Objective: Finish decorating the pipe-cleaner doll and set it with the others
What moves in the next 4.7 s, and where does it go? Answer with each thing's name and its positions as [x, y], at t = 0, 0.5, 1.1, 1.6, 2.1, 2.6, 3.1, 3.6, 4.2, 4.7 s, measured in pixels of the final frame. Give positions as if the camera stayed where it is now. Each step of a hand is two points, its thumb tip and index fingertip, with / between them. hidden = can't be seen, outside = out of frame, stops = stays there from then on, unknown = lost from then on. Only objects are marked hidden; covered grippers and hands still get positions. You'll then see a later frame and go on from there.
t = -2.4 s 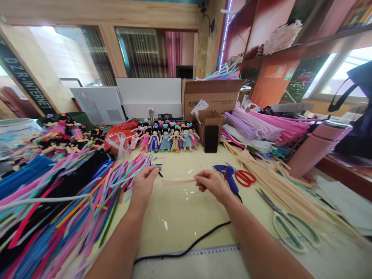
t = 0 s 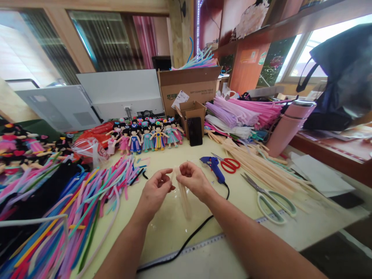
beige pipe cleaners: [181, 188] [174, 184] [176, 183] [171, 182] [169, 183] [170, 184] [171, 184] [170, 184] [169, 187] [171, 188]
left hand: [175, 181]/[173, 172] [172, 176]/[168, 181] [169, 176]/[167, 178] [169, 175]/[170, 182] [168, 177]/[169, 176] [173, 178]/[170, 176] [174, 176]/[171, 176] [171, 177]/[167, 175] stops
right hand: [176, 178]/[179, 174] [172, 178]/[177, 176] [175, 176]/[178, 170] [171, 179]/[173, 178] [168, 183]/[170, 181] [168, 182]/[172, 181] [169, 180]/[172, 179] [172, 179]/[176, 178] [166, 184]/[172, 182] [169, 184]/[174, 182]

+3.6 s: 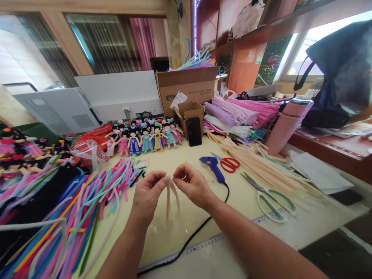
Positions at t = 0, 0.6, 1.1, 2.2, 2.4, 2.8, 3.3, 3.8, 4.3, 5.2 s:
left hand: [170, 178]/[167, 176] [168, 177]/[165, 177] [170, 179]/[168, 177] [170, 185]/[170, 179] [169, 186]/[169, 182] [168, 184]/[168, 181] [173, 185]/[172, 179] [173, 183]/[173, 180] [171, 190]/[170, 178] [177, 180]/[175, 178]
right hand: [172, 180]/[175, 179] [166, 185]/[172, 183] [169, 184]/[173, 183] [166, 185]/[173, 182] [169, 184]/[173, 182] [175, 184]/[173, 181] [177, 181]/[169, 176] [178, 179]/[169, 173] [177, 183]/[167, 176] [172, 181]/[170, 176]

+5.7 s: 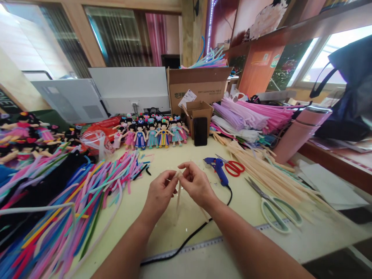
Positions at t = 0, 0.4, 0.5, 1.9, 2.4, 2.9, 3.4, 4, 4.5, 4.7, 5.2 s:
left hand: [180, 176]/[180, 178] [178, 176]/[179, 178] [179, 176]/[180, 178] [180, 178]/[176, 179] [178, 178]/[174, 181] [177, 177]/[175, 180] [176, 177]/[172, 177] [177, 177]/[171, 177] [177, 177]/[171, 176] [176, 176]/[170, 175] [178, 178]/[173, 176]
right hand: [179, 178]/[178, 170] [178, 176]/[175, 173] [178, 176]/[174, 173] [177, 177]/[173, 176] [178, 177]/[173, 178] [177, 178]/[170, 176] [175, 179]/[172, 175] [175, 178]/[170, 176] [175, 179]/[173, 179] [175, 179]/[171, 179] [174, 179]/[174, 180]

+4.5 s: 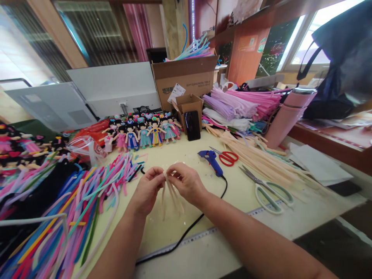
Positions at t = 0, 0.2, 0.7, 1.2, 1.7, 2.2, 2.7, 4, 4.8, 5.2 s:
beige pipe cleaners: [167, 184] [165, 182] [166, 183] [168, 178] [168, 175] [172, 178] [171, 181] [173, 182] stops
left hand: [169, 174]/[163, 174] [168, 173]/[162, 173] [169, 175]/[165, 174] [172, 173]/[167, 177] [170, 173]/[167, 178] [172, 181]/[174, 184] [170, 184]/[173, 187] stops
right hand: [168, 177]/[166, 177] [168, 176]/[164, 177] [167, 176]/[168, 178] [170, 175]/[172, 178] [168, 180]/[169, 175] [176, 179]/[174, 180] [173, 185]/[173, 185] [175, 183]/[177, 186] stops

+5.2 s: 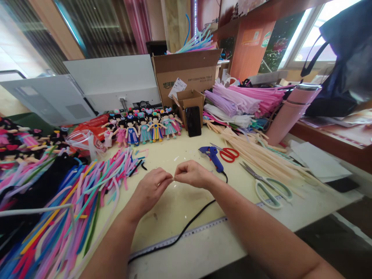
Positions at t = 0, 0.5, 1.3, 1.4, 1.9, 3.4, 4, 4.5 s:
beige pipe cleaners: [173, 179] [168, 186] [166, 175] [168, 175] [168, 173] [167, 170] [166, 172] [164, 170]
left hand: [172, 179]/[172, 184] [172, 183]/[169, 184] [171, 175]/[171, 180] [171, 174]/[171, 180] [172, 171]/[170, 179] [167, 172]/[166, 172] [168, 172]/[166, 174] [164, 171]/[165, 172]
right hand: [177, 179]/[177, 182] [173, 183]/[175, 184] [172, 178]/[176, 179] [173, 177]/[176, 180] [173, 173]/[173, 178] [169, 173]/[168, 165] [172, 172]/[172, 173] [168, 171]/[166, 168]

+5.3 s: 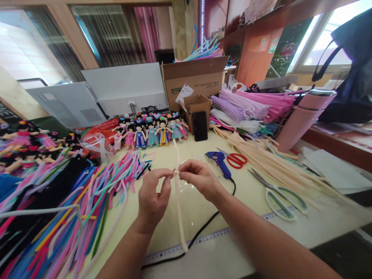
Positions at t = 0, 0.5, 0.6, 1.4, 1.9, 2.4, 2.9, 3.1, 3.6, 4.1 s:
beige pipe cleaners: [177, 174] [176, 174] [175, 174] [177, 176] [174, 183] [178, 178] stops
left hand: [167, 177]/[172, 175] [176, 177]/[176, 178] [174, 177]/[175, 179] [175, 178]/[175, 182] [171, 176]/[172, 181] [177, 178]/[176, 179] [177, 171]/[176, 171] [179, 173]/[179, 172] [179, 171]/[177, 169] [183, 171]/[180, 172]
right hand: [177, 175]/[179, 174] [176, 175]/[177, 176] [175, 176]/[176, 177] [182, 177]/[179, 181] [174, 178]/[175, 178] [178, 175]/[174, 174] [181, 171]/[185, 175] [182, 170]/[186, 175] [181, 171]/[181, 175] [183, 170]/[184, 174]

